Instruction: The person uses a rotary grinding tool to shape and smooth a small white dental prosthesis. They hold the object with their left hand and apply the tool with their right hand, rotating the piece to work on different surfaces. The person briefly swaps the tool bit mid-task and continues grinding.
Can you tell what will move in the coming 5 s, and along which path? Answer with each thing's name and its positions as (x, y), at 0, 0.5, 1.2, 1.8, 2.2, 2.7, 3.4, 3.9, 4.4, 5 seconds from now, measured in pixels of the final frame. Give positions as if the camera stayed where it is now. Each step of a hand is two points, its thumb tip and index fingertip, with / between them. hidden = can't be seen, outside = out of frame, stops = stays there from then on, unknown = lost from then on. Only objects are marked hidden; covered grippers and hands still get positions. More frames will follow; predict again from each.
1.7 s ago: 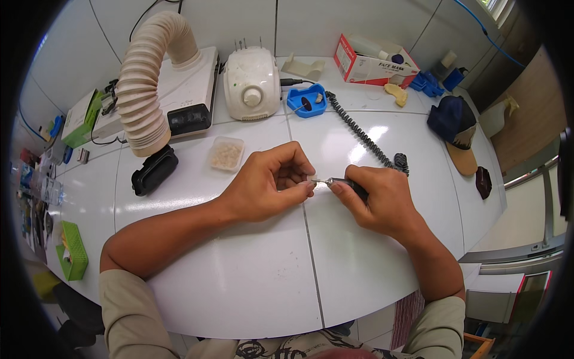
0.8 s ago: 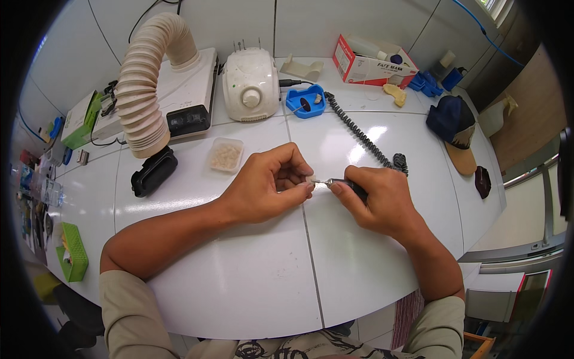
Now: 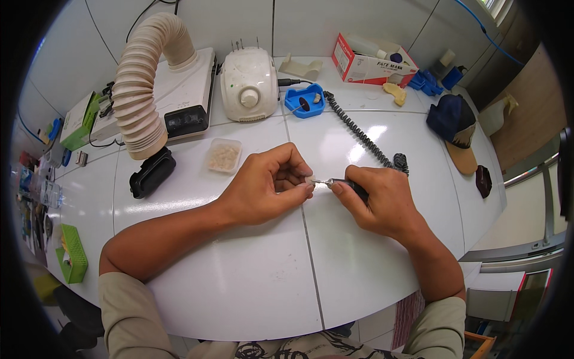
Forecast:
left hand: (307, 188)/(304, 177) (308, 191)/(305, 178) (308, 190)/(304, 178) (309, 191)/(305, 178) (308, 191)/(305, 179) (308, 190)/(304, 178) (304, 182)/(301, 172) (301, 178)/(302, 168) (300, 184)/(303, 175) (305, 182)/(304, 175)

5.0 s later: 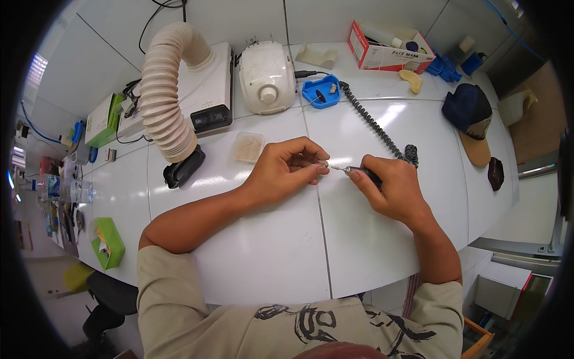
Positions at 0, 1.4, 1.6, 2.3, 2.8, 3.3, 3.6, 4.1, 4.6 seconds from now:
black rotary grinding handpiece: (369, 174) (359, 178) stops
right hand: (351, 175)/(367, 179) (342, 179)/(360, 177) stops

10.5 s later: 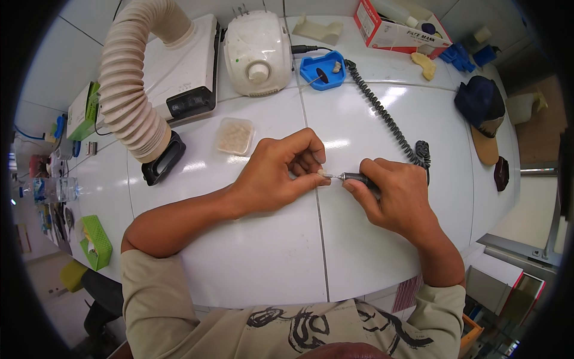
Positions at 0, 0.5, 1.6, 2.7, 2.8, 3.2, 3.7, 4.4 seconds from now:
black rotary grinding handpiece: (366, 180) (364, 180) (365, 178) (366, 176) (365, 176) (365, 177) (370, 172) (385, 159)
small white dental prosthesis: (321, 172) (323, 173) (322, 172) (321, 170) (321, 171) (320, 170) (318, 166) (326, 141)
left hand: (326, 183)/(316, 161) (325, 182)/(317, 162) (326, 184)/(317, 162) (325, 184)/(316, 162) (326, 183)/(317, 161) (326, 183)/(317, 161) (322, 176)/(311, 163) (329, 150)/(329, 134)
right hand: (346, 184)/(369, 182) (345, 184)/(368, 182) (345, 184)/(368, 183) (347, 180)/(367, 178) (346, 180)/(367, 179) (346, 181)/(367, 178) (346, 183)/(371, 174) (370, 143)/(377, 145)

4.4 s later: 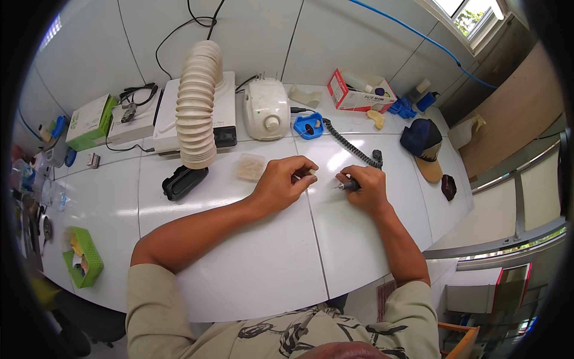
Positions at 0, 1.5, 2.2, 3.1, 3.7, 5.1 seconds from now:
black rotary grinding handpiece: (352, 185) (336, 190) (335, 192) (335, 189) (336, 189) (340, 186)
small white dental prosthesis: (312, 173) (303, 182) (303, 184) (304, 184) (305, 186) (308, 182)
left hand: (315, 179)/(313, 169) (299, 187)/(300, 179) (299, 190)/(298, 183) (300, 191)/(298, 184) (301, 192)/(299, 185) (305, 183)/(302, 181)
right hand: (340, 175)/(345, 176) (328, 195)/(338, 189) (328, 196)/(337, 191) (328, 193)/(337, 190) (328, 194)/(338, 190) (332, 189)/(341, 187)

